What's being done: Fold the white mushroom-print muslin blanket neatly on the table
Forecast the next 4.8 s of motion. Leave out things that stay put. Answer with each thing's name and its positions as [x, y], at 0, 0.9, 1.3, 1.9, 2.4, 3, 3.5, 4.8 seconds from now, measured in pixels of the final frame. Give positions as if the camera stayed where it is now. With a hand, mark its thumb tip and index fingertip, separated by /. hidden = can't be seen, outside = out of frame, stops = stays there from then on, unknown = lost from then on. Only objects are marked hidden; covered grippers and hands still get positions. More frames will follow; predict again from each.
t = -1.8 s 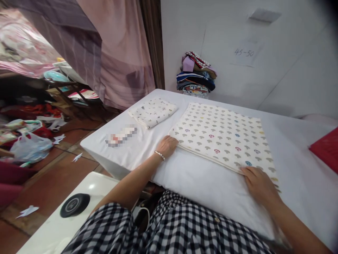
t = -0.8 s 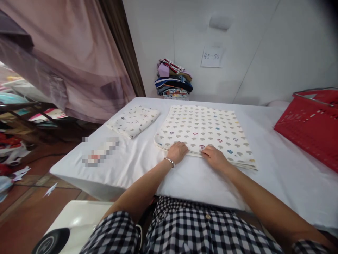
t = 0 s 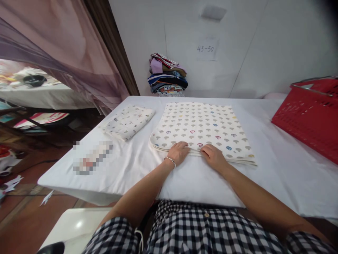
left hand: [188, 152]/[189, 151] [186, 152]/[188, 153] [188, 156]/[189, 153] [186, 151]/[187, 150] [190, 154]/[191, 156] [191, 155]/[192, 157] [190, 154]/[192, 155] [182, 155]/[188, 149]

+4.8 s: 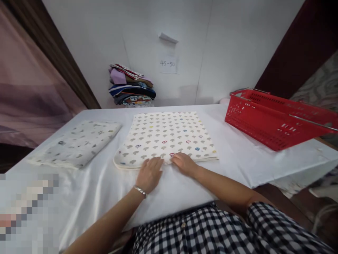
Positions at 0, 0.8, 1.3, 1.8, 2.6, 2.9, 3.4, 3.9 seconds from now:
left hand: [157, 168]/[162, 161] [171, 163]/[173, 163] [171, 164]/[174, 163] [172, 164]/[174, 163] [172, 164]/[174, 162] [171, 164]/[174, 162] [173, 167]/[175, 166] [173, 167]/[176, 165]
right hand: [174, 161]/[172, 163] [215, 151]/[219, 158] [216, 152]/[219, 156] [215, 151]/[221, 157] [215, 156]/[220, 159] [216, 156]/[220, 157] [220, 157]/[221, 155] [222, 156]/[224, 160]

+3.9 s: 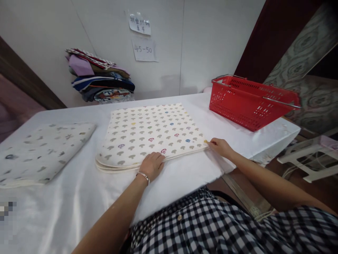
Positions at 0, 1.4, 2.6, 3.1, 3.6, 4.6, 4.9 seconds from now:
left hand: [162, 162]/[164, 159] [163, 160]/[164, 158] [175, 156]/[173, 158] [178, 158]/[177, 157] [178, 154]/[176, 155] [185, 154]/[185, 156] [183, 156]/[184, 156]
right hand: [208, 143]/[211, 147] [196, 155]/[191, 151] [189, 154]/[186, 154] [190, 152]/[186, 153] [189, 154]/[187, 153] [188, 151]/[187, 152] [190, 155]/[187, 154]

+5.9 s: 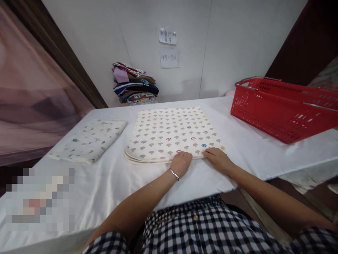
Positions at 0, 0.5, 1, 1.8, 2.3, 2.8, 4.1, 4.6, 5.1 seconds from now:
white mushroom-print muslin blanket: [173, 132] [173, 132] [176, 135] [174, 135] [174, 135] [174, 137] [175, 137] [175, 139] [178, 137]
left hand: [187, 159]/[190, 159] [187, 160]/[190, 160] [157, 157]/[160, 156] [130, 174]/[136, 165] [142, 146]/[142, 142] [145, 144]/[143, 136] [147, 130]/[143, 127] stops
right hand: [208, 157]/[203, 154] [223, 155]/[216, 152] [227, 160]/[219, 154] [228, 160]/[221, 154] [210, 131]/[207, 131] [192, 111]/[193, 109] unknown

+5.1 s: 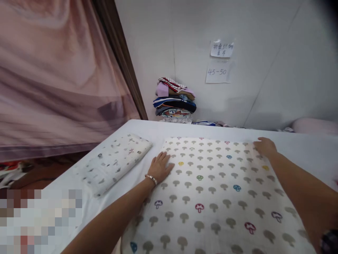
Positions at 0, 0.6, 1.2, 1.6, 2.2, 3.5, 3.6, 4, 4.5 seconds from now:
white mushroom-print muslin blanket: [212, 188] [211, 185] [216, 197] [216, 202] [222, 210] [217, 210] [219, 211] [213, 205] [210, 202]
left hand: [172, 165]/[170, 156] [173, 165]/[171, 156] [150, 189]/[149, 177] [139, 222]/[135, 203] [136, 225]/[133, 206] [139, 199]/[138, 199] [140, 199]/[137, 199] [145, 204]/[138, 207] [141, 217]/[137, 203]
right hand: [255, 140]/[256, 138] [229, 149]/[231, 143] [213, 174]/[213, 163] [201, 210]/[198, 190] outside outside outside outside outside

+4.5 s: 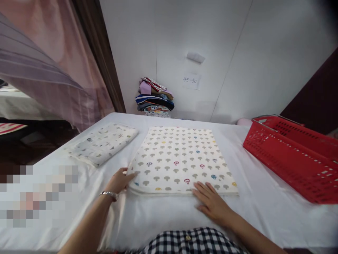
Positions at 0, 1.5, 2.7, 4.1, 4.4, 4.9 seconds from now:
white mushroom-print muslin blanket: [181, 157] [184, 157] [186, 164] [184, 160] stops
left hand: [137, 172]/[130, 170] [135, 181]/[133, 172] [161, 190]/[161, 192] [166, 192]/[166, 193] [166, 192]/[166, 192] [168, 195]/[168, 195]
right hand: [199, 207]/[192, 191] [218, 197]/[213, 189] [186, 194]/[184, 193] [181, 193]/[178, 188] [183, 190]/[179, 189] [183, 190]/[180, 189]

